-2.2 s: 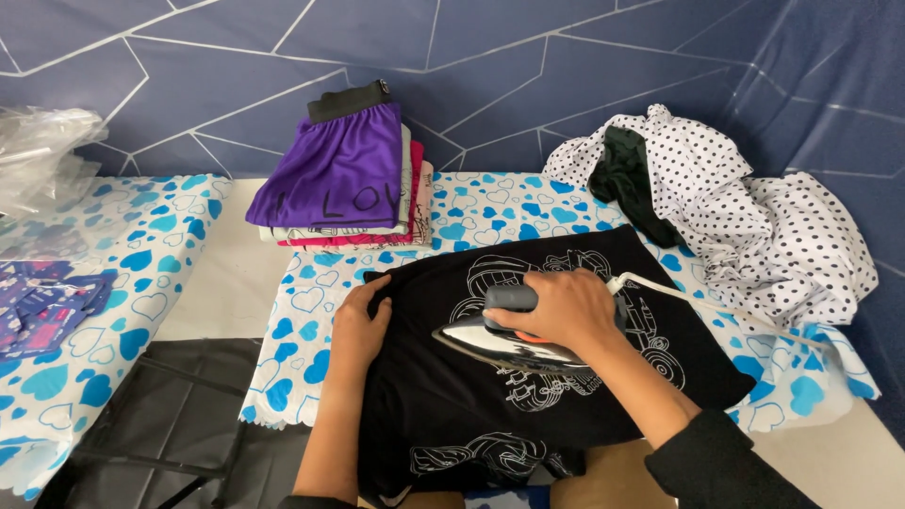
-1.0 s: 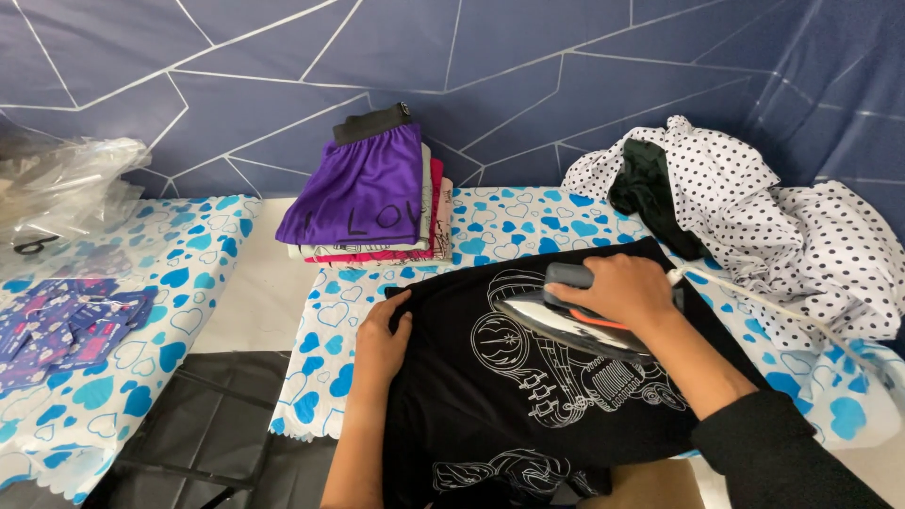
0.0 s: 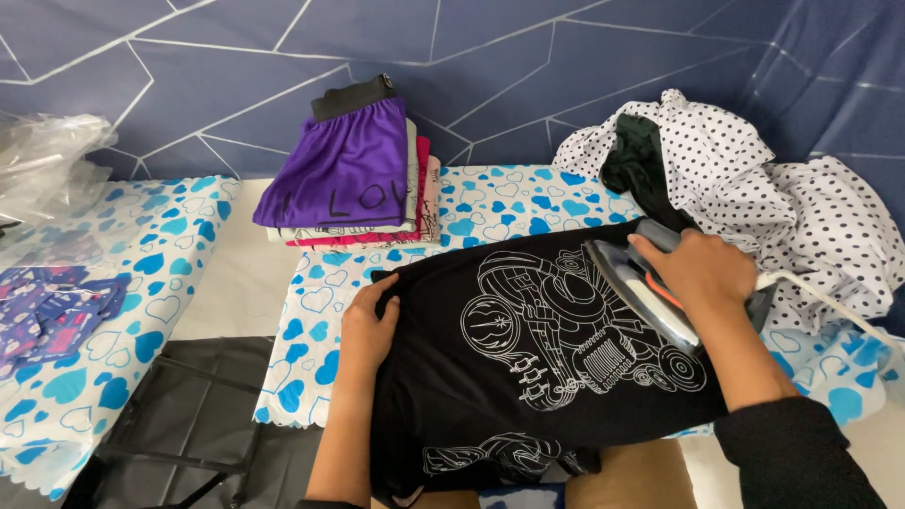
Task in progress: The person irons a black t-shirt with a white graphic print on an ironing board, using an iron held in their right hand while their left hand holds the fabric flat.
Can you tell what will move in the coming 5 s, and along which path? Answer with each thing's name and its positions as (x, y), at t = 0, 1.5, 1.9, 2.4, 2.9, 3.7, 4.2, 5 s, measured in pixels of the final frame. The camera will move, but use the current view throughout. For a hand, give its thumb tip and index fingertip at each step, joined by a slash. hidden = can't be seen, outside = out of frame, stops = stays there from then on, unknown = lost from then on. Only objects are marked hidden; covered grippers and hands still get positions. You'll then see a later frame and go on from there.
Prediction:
grey and orange clothes iron: (665, 287) (663, 277) (663, 294) (648, 286) (643, 290) (626, 278) (605, 280) (572, 283)
right hand: (630, 232)/(685, 257) (633, 223)/(681, 251) (628, 249)/(683, 267) (614, 240)/(664, 261) (615, 241)/(666, 262) (586, 237)/(638, 242) (564, 242)/(617, 241) (529, 251)/(580, 248)

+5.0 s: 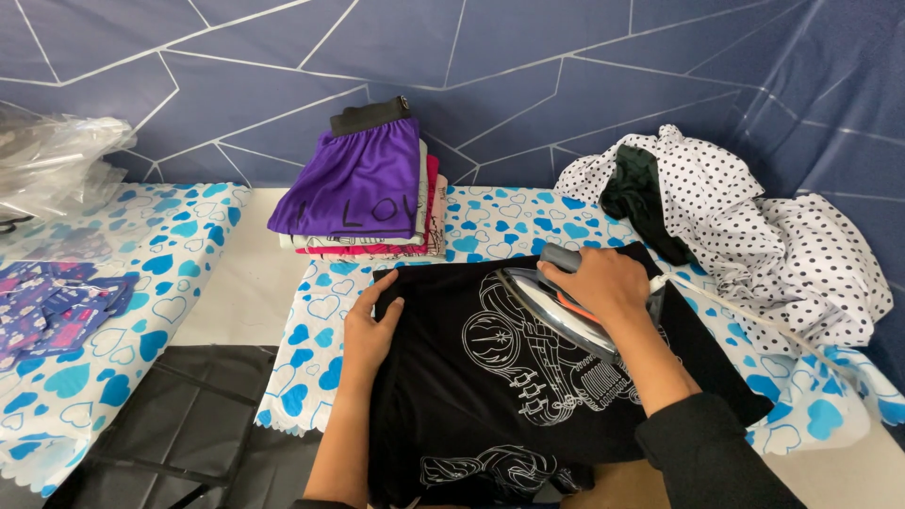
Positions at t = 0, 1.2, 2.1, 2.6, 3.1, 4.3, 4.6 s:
grey and orange clothes iron: (575, 301) (541, 303) (515, 309) (506, 324) (510, 304) (518, 298) (516, 318)
right hand: (536, 268)/(583, 268) (503, 271)/(547, 271) (478, 281)/(516, 268) (469, 306)/(501, 292) (476, 276)/(510, 270) (481, 270)/(521, 270) (484, 303)/(520, 292)

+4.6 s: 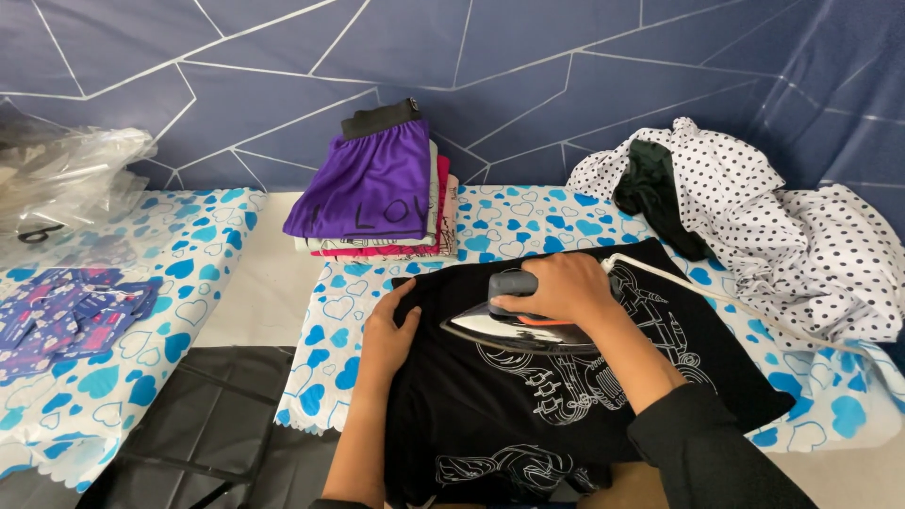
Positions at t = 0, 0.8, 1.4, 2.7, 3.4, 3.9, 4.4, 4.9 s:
grey and orange clothes iron: (529, 317) (554, 297) (569, 302) (565, 339) (636, 286) (664, 319) (676, 299) (701, 316)
right hand: (496, 301)/(532, 290) (513, 266)/(559, 270) (531, 274)/(573, 273) (534, 326)/(570, 313) (593, 252)/(640, 254) (624, 274)/(675, 286) (643, 248)/(692, 277) (661, 263)/(717, 290)

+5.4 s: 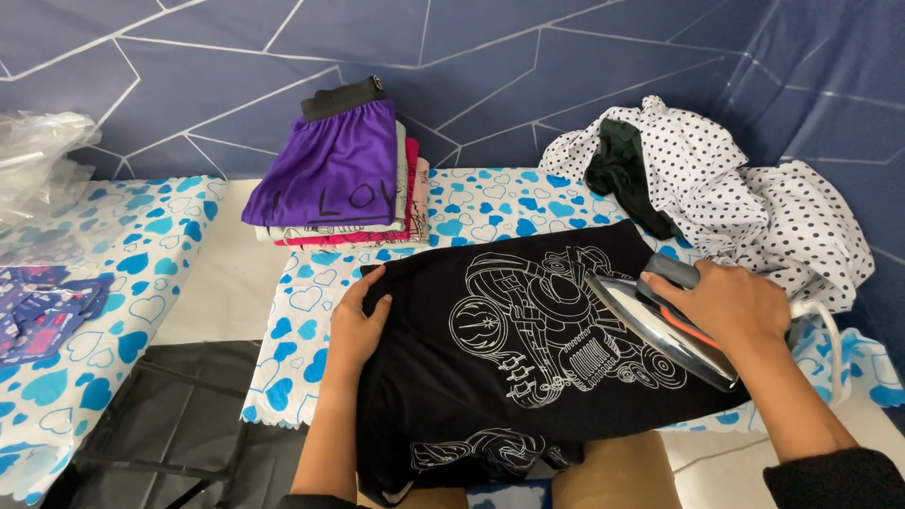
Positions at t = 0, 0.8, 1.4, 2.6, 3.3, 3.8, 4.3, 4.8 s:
grey and orange clothes iron: (679, 320) (688, 339) (676, 344) (615, 280) (593, 289) (546, 291) (507, 291) (481, 291)
right hand: (643, 273)/(696, 288) (658, 308)/(709, 316) (649, 323)/(689, 320) (576, 239)/(626, 248) (555, 256)/(600, 266) (509, 262)/(552, 264) (473, 264)/(511, 261) (445, 265)/(485, 258)

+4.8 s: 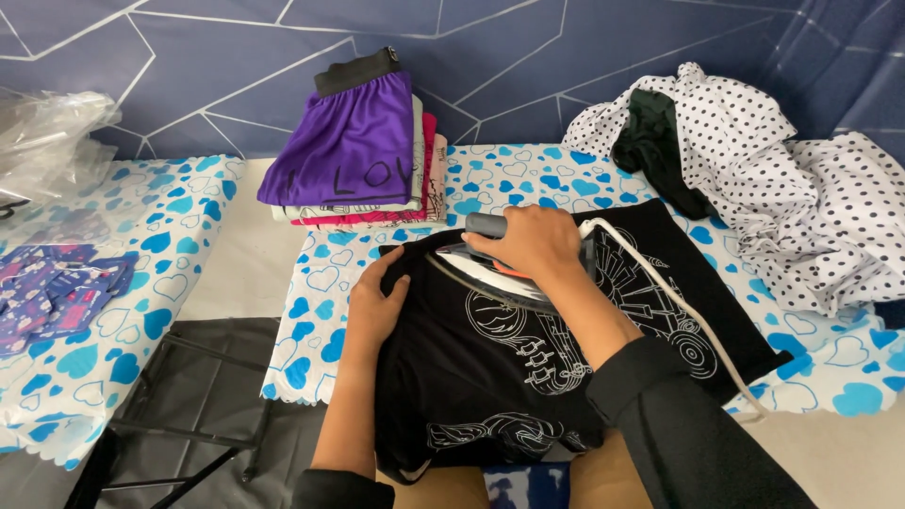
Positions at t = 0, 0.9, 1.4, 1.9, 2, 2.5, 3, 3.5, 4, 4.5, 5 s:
grey and orange clothes iron: (506, 267) (541, 267) (621, 259) (678, 253) (680, 261) (697, 265) (709, 278) (706, 276) (691, 258) (703, 263) (703, 277)
right hand: (470, 240)/(510, 234) (501, 237)/(544, 228) (578, 222)/(630, 216) (640, 203)/(695, 234) (640, 209)/(696, 239) (659, 213)/(715, 237) (673, 222)/(732, 254) (670, 218)/(733, 251) (658, 201)/(714, 223) (674, 209)/(729, 233) (673, 220)/(732, 244)

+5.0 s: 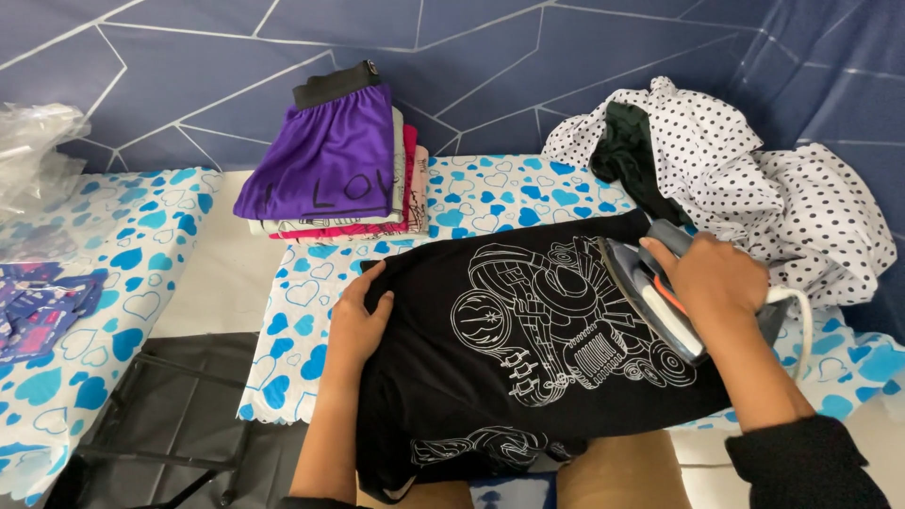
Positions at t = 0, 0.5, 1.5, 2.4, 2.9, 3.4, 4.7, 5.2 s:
grey and orange clothes iron: (676, 290) (670, 304) (650, 318) (591, 354) (717, 209) (752, 228) (781, 231) (781, 231)
black garment with white graphic print: (532, 356) (532, 356) (531, 355) (526, 358) (527, 354) (525, 357) (565, 369) (547, 342)
left hand: (388, 295)/(382, 263) (386, 291)/(381, 261) (386, 293)/(381, 260) (384, 295)/(380, 262) (384, 292)/(379, 260) (382, 295)/(376, 264) (304, 369)/(308, 365) (336, 358)/(351, 359)
right hand: (645, 234)/(703, 257) (637, 245)/(688, 269) (606, 265)/(667, 274) (553, 331)/(594, 309) (749, 184)/(751, 209) (817, 222)/(769, 248) (785, 365)/(788, 355) unknown

